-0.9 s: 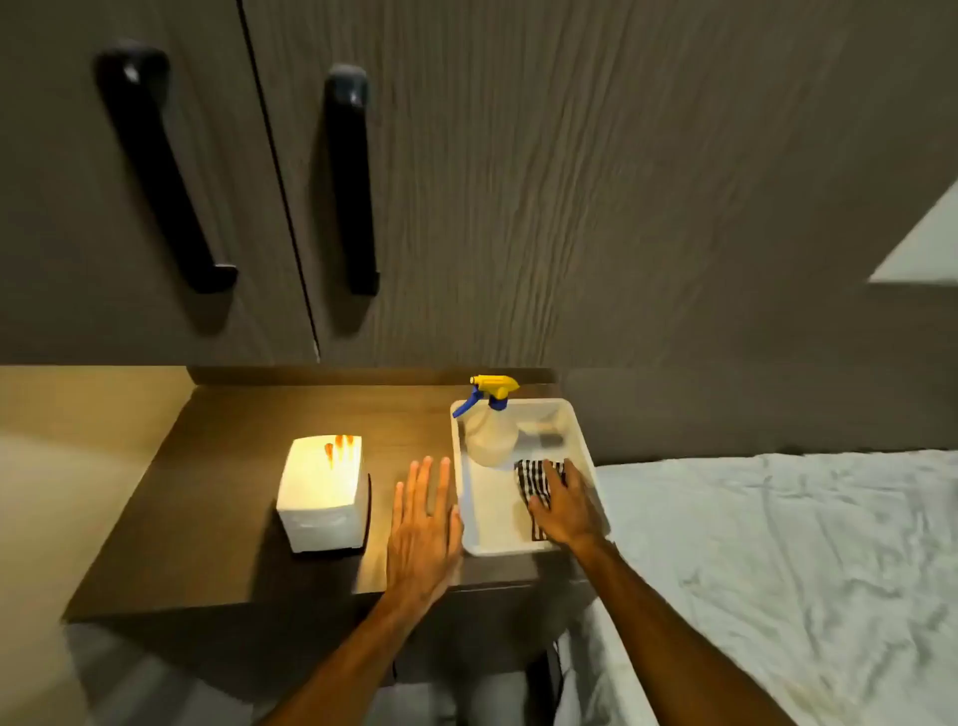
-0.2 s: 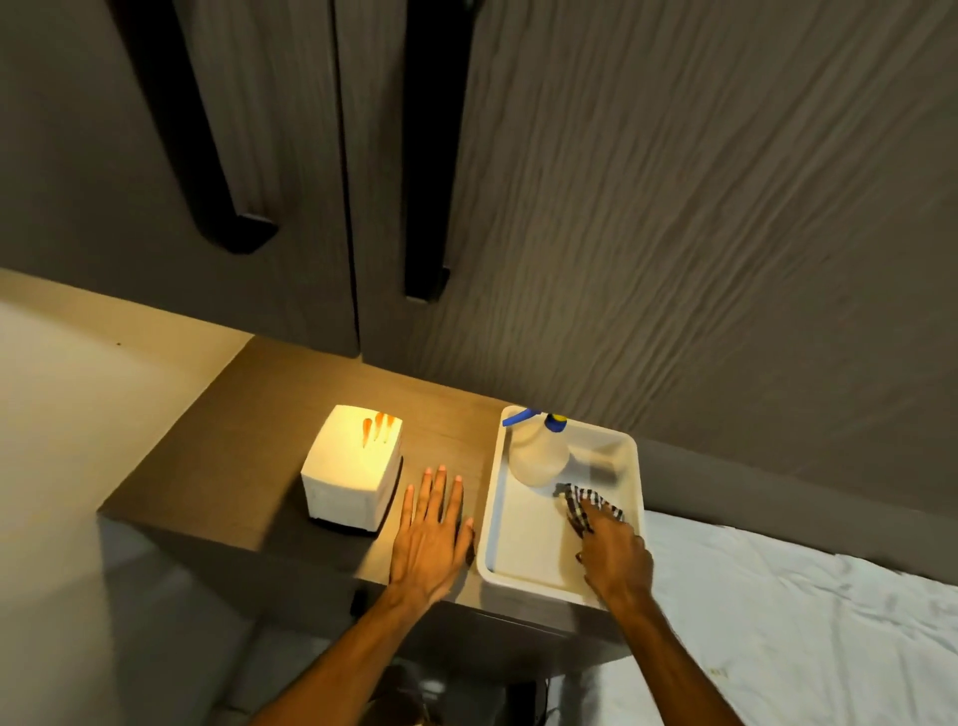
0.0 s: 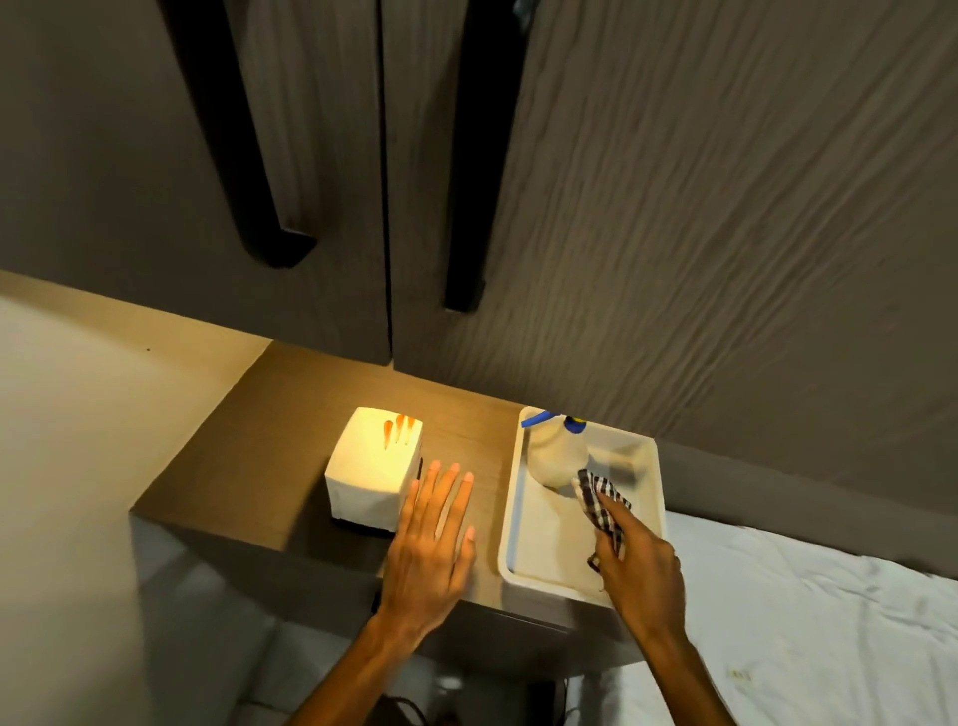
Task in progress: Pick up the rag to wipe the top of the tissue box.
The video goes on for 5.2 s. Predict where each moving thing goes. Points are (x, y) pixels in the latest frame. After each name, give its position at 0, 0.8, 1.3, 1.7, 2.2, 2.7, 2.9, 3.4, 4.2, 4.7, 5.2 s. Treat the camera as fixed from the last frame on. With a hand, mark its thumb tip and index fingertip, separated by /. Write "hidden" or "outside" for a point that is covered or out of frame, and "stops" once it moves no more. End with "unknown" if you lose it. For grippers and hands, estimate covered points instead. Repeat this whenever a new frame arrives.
black and white checkered rag: (603, 506) (386, 410) (377, 412) (376, 440) (374, 434) (378, 418) (403, 399) (396, 411) (404, 405) (400, 408) (391, 426)
left hand: (472, 523)/(467, 474) (360, 440)/(369, 410) (361, 438)/(366, 408) (365, 437)/(363, 399) (366, 442)/(364, 402) (361, 441)/(365, 411) (357, 434)/(359, 399) (368, 442)/(363, 403) (365, 441)/(363, 401) (372, 450)/(365, 406) (365, 449)/(365, 409)
right hand: (593, 536)/(610, 500) (369, 443)/(384, 403) (352, 440)/(379, 408) (347, 487)/(366, 437) (340, 469)/(371, 429) (346, 446)/(367, 414) (398, 419)/(411, 395) (367, 437)/(398, 405) (374, 432)/(399, 397) (374, 431)/(400, 399) (379, 465)/(389, 424)

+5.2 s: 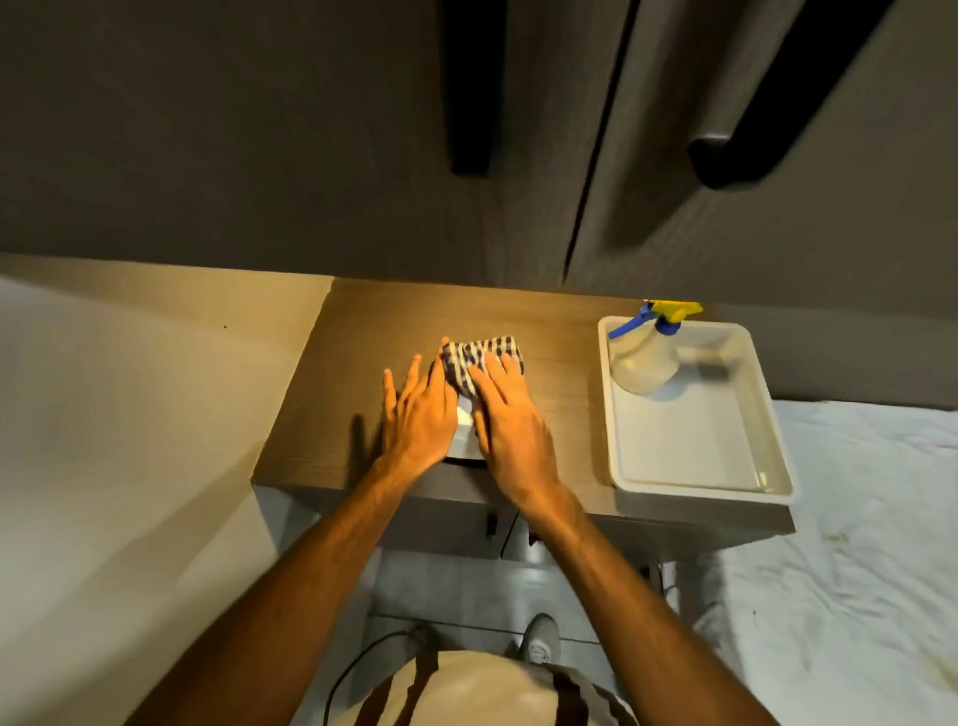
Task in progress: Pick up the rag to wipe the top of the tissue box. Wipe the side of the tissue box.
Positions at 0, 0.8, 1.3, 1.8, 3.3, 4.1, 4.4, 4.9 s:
black and white checkered rag: (481, 362) (529, 400) (526, 398) (525, 393) (520, 358) (528, 404) (522, 355) (534, 385)
left hand: (453, 389)/(443, 350) (496, 361)/(488, 335) (496, 360)/(487, 334) (493, 362)/(486, 335) (493, 372)/(486, 339) (495, 360)/(489, 332) (496, 359)/(488, 334) (497, 370)/(485, 334)
right hand: (477, 403)/(478, 360) (530, 417)/(537, 397) (518, 411)/(516, 397) (516, 409)/(514, 389) (520, 378)/(510, 360) (522, 410)/(511, 401) (531, 363)/(514, 360) (548, 380)/(528, 372)

